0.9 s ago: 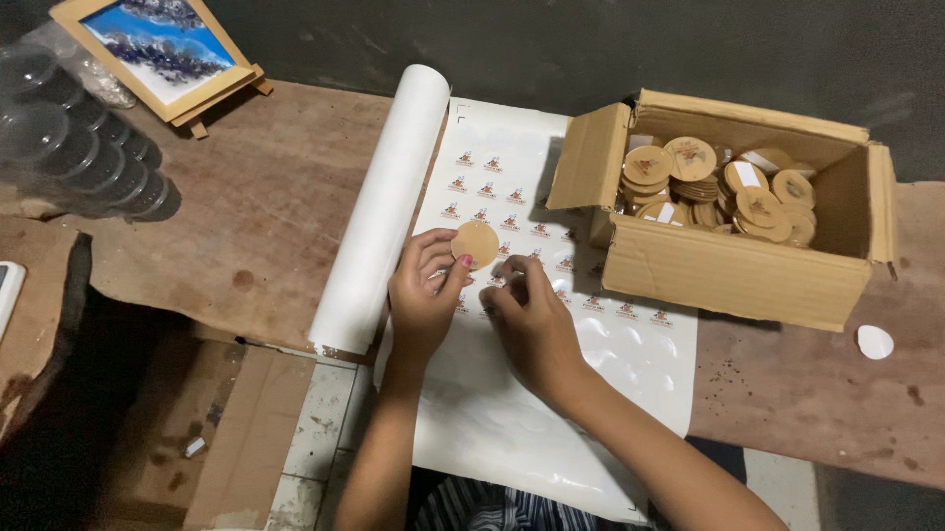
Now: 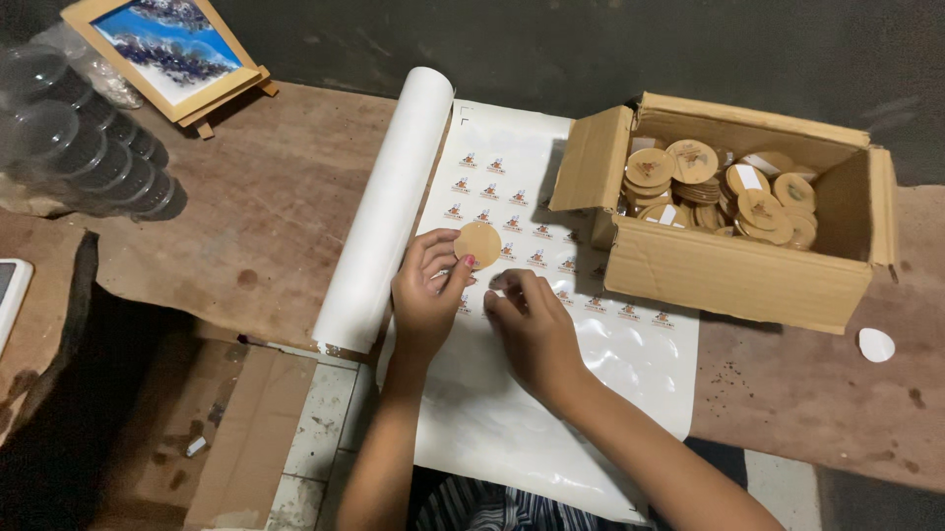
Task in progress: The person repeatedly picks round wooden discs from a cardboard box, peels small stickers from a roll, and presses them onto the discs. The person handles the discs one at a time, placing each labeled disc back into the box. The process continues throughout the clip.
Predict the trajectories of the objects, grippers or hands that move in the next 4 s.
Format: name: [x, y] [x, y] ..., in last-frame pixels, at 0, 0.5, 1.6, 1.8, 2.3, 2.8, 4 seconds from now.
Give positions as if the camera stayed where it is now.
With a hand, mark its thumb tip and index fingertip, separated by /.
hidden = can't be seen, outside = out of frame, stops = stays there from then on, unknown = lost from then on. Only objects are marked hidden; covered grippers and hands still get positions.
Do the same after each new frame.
round wooden disc: [477, 245] [477, 246] [477, 245] [476, 246] [477, 247] [506, 270] [509, 274]
small clear printed sticker: hidden hidden hidden hidden [499, 294] [518, 272] [518, 274]
left hand: [469, 259]/[454, 236] [468, 259]/[454, 236] [468, 258]/[454, 236] [468, 258]/[454, 236] [468, 259]/[453, 237] [500, 290]/[496, 252] [507, 302]/[496, 261]
right hand: [492, 306]/[492, 304] [497, 301]/[497, 301] [491, 304]/[492, 315] [495, 307]/[495, 318] [494, 303]/[499, 296] [531, 275]/[542, 257] [528, 275]/[530, 272]

